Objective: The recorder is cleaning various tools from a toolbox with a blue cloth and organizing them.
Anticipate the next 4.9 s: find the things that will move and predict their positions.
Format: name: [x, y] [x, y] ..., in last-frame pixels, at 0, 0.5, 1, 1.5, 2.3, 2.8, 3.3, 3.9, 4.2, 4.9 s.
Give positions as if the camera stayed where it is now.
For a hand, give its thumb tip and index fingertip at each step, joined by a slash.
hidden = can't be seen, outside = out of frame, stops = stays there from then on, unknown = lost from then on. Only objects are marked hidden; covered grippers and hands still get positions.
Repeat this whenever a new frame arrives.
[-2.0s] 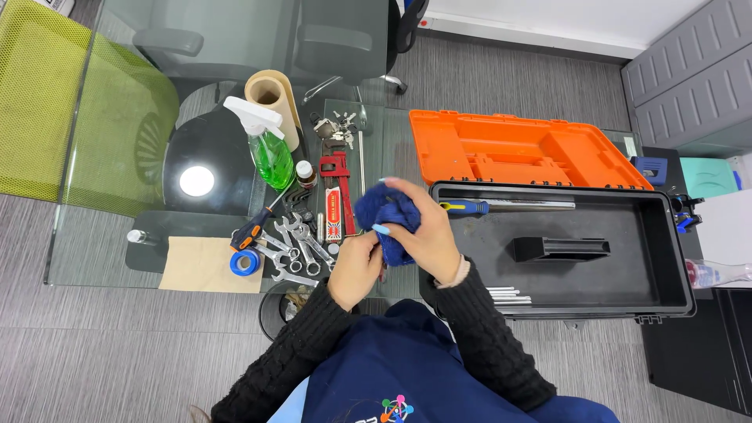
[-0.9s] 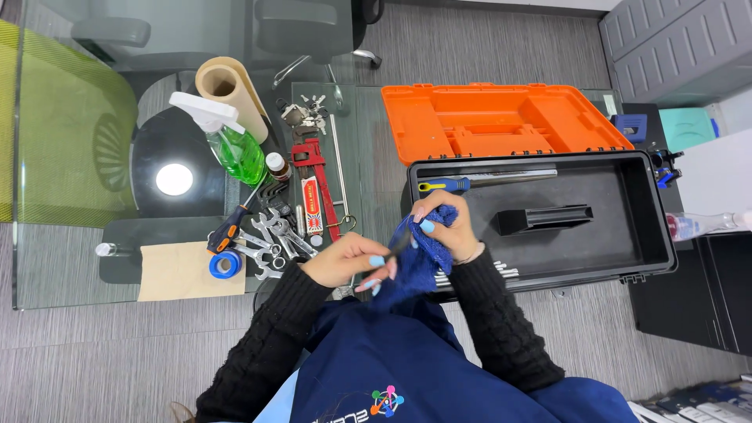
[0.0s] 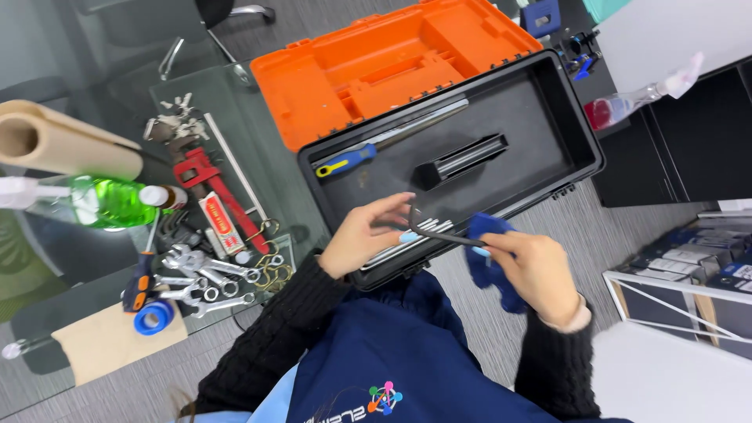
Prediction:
blue cloth: [491, 256] [497, 225] [498, 214] [497, 210] [363, 299] [311, 306] [331, 295] [318, 295] [298, 308] [263, 288]
black hex key: [439, 235] [414, 223] [410, 220] [408, 224] hidden hidden hidden hidden hidden hidden
thin metal rod: [291, 254] [291, 254] [291, 254] [291, 254] [291, 254] [291, 254] [239, 271] [167, 294] [127, 306] [102, 286]
left hand: [407, 237]/[419, 207] [391, 235]/[394, 229] [374, 227]/[383, 230] [367, 225]/[378, 233] [272, 287]/[274, 275] [267, 303]/[261, 303] [311, 277]/[296, 262] [193, 290]/[193, 291] [103, 308]/[114, 315] [163, 298]/[136, 290]
right hand: [486, 251]/[481, 239] [447, 209]/[445, 204] [445, 208]/[433, 199] [443, 212]/[433, 210] [323, 280]/[311, 266] [292, 272]/[280, 263] [325, 246]/[317, 233] [306, 254]/[296, 246] [280, 273]/[273, 266] [270, 298]/[247, 257]

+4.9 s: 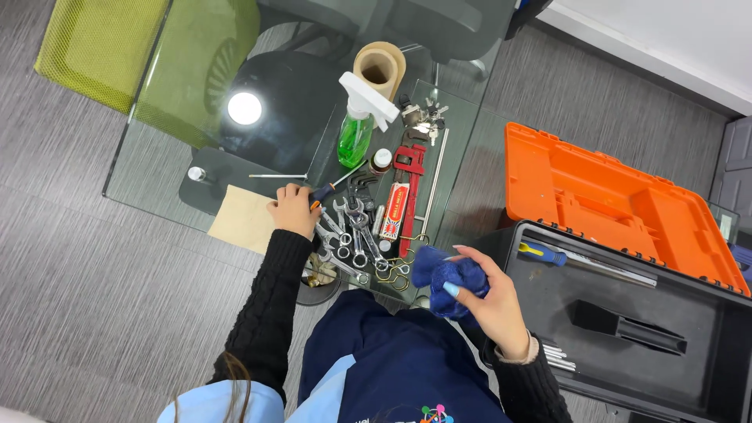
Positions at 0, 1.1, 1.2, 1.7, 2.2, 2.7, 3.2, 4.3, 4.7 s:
blue cloth: [450, 282] [514, 229] [533, 229] [574, 244] [563, 235] [511, 256] [490, 278] [515, 288] [577, 299]
long orange and black flathead screwdriver: [324, 190] [459, 257] [466, 263] [467, 248] [480, 264] [525, 238] [491, 256] [481, 235] [535, 257]
left hand: [321, 213]/[310, 193] [456, 280]/[458, 254] [462, 292]/[467, 269] [463, 280]/[466, 253] [471, 293]/[478, 265] [492, 281]/[513, 242] [520, 224]/[533, 201] [497, 194]/[501, 184] [573, 298]/[581, 256]
right hand: [448, 293]/[457, 250] [531, 223]/[574, 197] [554, 220]/[597, 194] [600, 238]/[600, 216] [584, 229]/[620, 204] [526, 255]/[551, 226] [505, 266]/[545, 232] [508, 291]/[543, 249] [596, 285]/[609, 277]

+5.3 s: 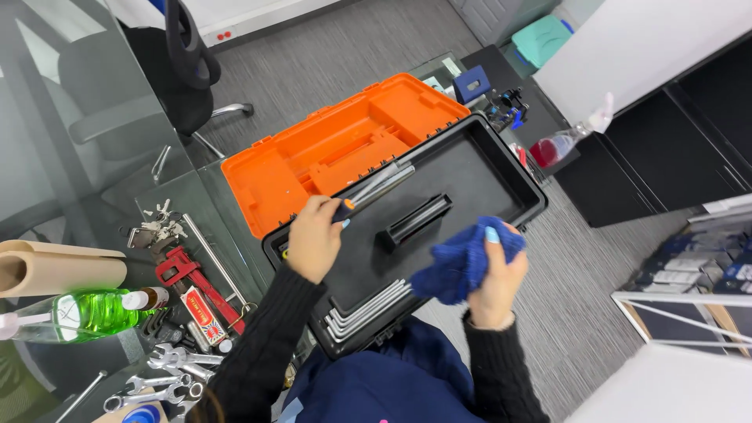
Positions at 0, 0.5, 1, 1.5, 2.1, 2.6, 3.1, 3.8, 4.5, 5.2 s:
blue cloth: [465, 263] [499, 244] [493, 230] [491, 228] [491, 237] [489, 228] [467, 219] [444, 203] [478, 226] [621, 264]
long orange and black flathead screwdriver: [343, 209] [367, 200] [365, 202] [364, 192] [402, 176] [382, 183] [406, 167] [391, 179] [404, 188] [404, 188]
left hand: [341, 224]/[337, 201] [357, 219]/[361, 198] [358, 223]/[352, 202] [352, 211]/[345, 193] [444, 190]/[463, 162] [418, 176]/[430, 152] [385, 186]/[396, 167] [308, 240]/[286, 209] [358, 236]/[342, 202] [577, 250]/[582, 231]
right hand: [491, 233]/[496, 223] [527, 216]/[528, 207] [516, 202]/[515, 191] [511, 200]/[511, 189] [514, 208]/[514, 195] [506, 201]/[505, 189] [476, 182]/[467, 181] [424, 180]/[417, 166] [474, 190]/[469, 174] [629, 235]/[616, 223]

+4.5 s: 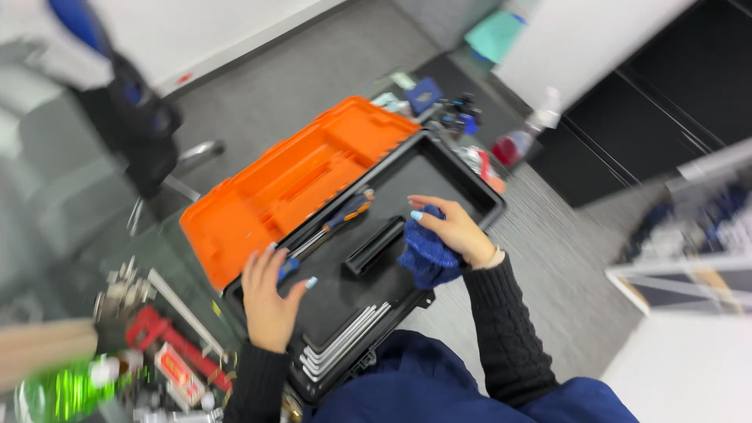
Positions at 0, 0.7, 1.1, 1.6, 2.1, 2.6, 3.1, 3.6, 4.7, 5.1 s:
blue cloth: [428, 253] [580, 266] [579, 245] [565, 214] [583, 199] [590, 140] [565, 145] [560, 154] [568, 197] [527, 206]
red bent-handle tool: [484, 166] [484, 166] [484, 166] [484, 166] [477, 176] [576, 142] [580, 170] [566, 160] [533, 194] [517, 197]
left hand: [306, 283]/[282, 253] [531, 262]/[532, 242] [518, 233]/[507, 211] [483, 213]/[475, 185] [466, 206]/[458, 197] [560, 179]/[548, 167] [564, 197]/[559, 183] [553, 190]/[553, 184] [466, 198]/[459, 192] [537, 200]/[527, 183]
right hand: [417, 217]/[411, 199] [582, 236]/[569, 224] [577, 219]/[564, 212] [559, 196]/[549, 191] [575, 195]/[558, 180] [598, 127]/[578, 105] [565, 129]/[551, 106] [571, 136]/[546, 110] [565, 203]/[542, 180] [512, 197]/[507, 183]

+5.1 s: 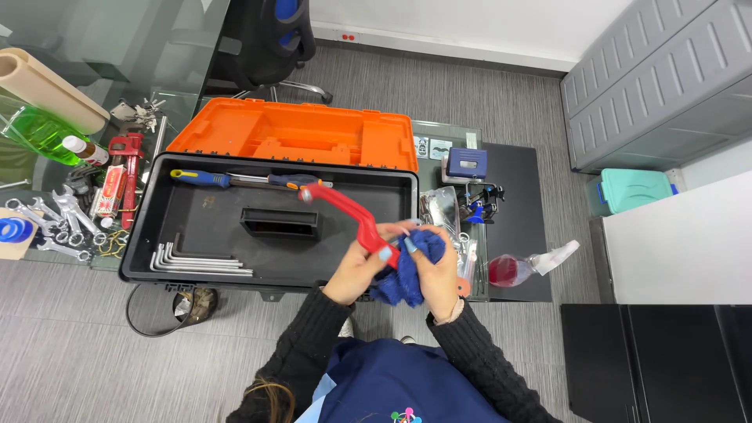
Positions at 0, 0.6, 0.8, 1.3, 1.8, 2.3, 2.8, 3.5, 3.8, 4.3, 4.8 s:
blue cloth: [409, 266] [436, 260] [436, 271] [404, 260] [398, 256] [391, 251] [391, 240] [457, 249] [453, 283] [440, 305] [467, 302]
red bent-handle tool: [360, 221] [331, 156] [375, 166] [366, 199] [365, 197] [365, 192] [365, 200] [363, 257] [354, 259] [352, 254] [343, 260]
left hand: [392, 250]/[404, 234] [353, 179]/[362, 164] [364, 176]/[372, 161] [355, 206]/[359, 191] [353, 207]/[358, 188] [365, 199]/[367, 177] [360, 194]/[361, 188] [352, 247]/[365, 242] [352, 250]/[364, 244] [356, 254]/[382, 251] [411, 255]/[424, 241]
right hand: [404, 247]/[411, 233] [467, 237]/[467, 237] [462, 241]/[459, 239] [389, 253]/[391, 213] [383, 242]/[391, 205] [374, 234]/[386, 195] [377, 226]/[386, 203] [455, 232]/[457, 214] [448, 267]/[450, 238] [433, 295]/[436, 258] [461, 290]/[466, 262]

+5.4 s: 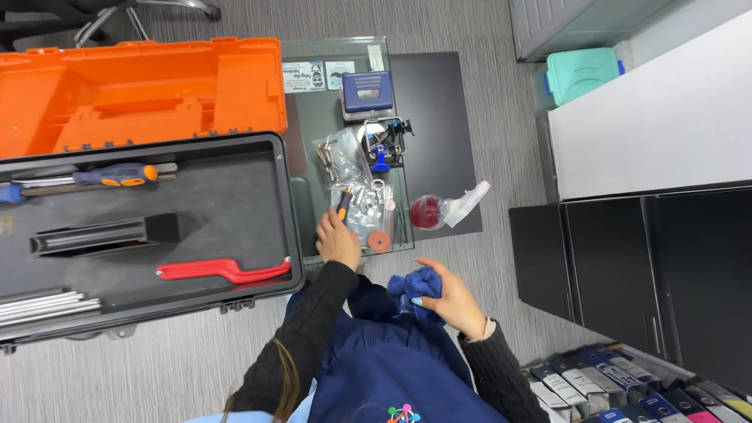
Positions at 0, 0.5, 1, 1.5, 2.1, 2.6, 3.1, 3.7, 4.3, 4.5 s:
blue cloth: [417, 294] [415, 267] [351, 234] [306, 226] [294, 221] [286, 225] [280, 219] [324, 232] [303, 253] [284, 251]
short orange and black screwdriver: [343, 206] [370, 213] [338, 273] [322, 243] [277, 248] [280, 283] [266, 248] [277, 275] [209, 272] [181, 275]
left hand: [354, 233]/[331, 209] [380, 235]/[364, 212] [353, 281]/[338, 248] [314, 278]/[330, 249] [294, 273]/[282, 235] [277, 274]/[305, 253] [263, 273]/[246, 244] [295, 293]/[274, 214] [232, 281]/[198, 205] [215, 275]/[192, 222]
right hand: [418, 304]/[418, 261] [415, 269]/[412, 241] [345, 235]/[388, 170] [345, 212]/[357, 187] [288, 218]/[312, 167] [276, 225]/[284, 165] [280, 222]/[296, 174] [307, 215]/[310, 211] [337, 218]/[297, 209] [320, 223]/[279, 215]

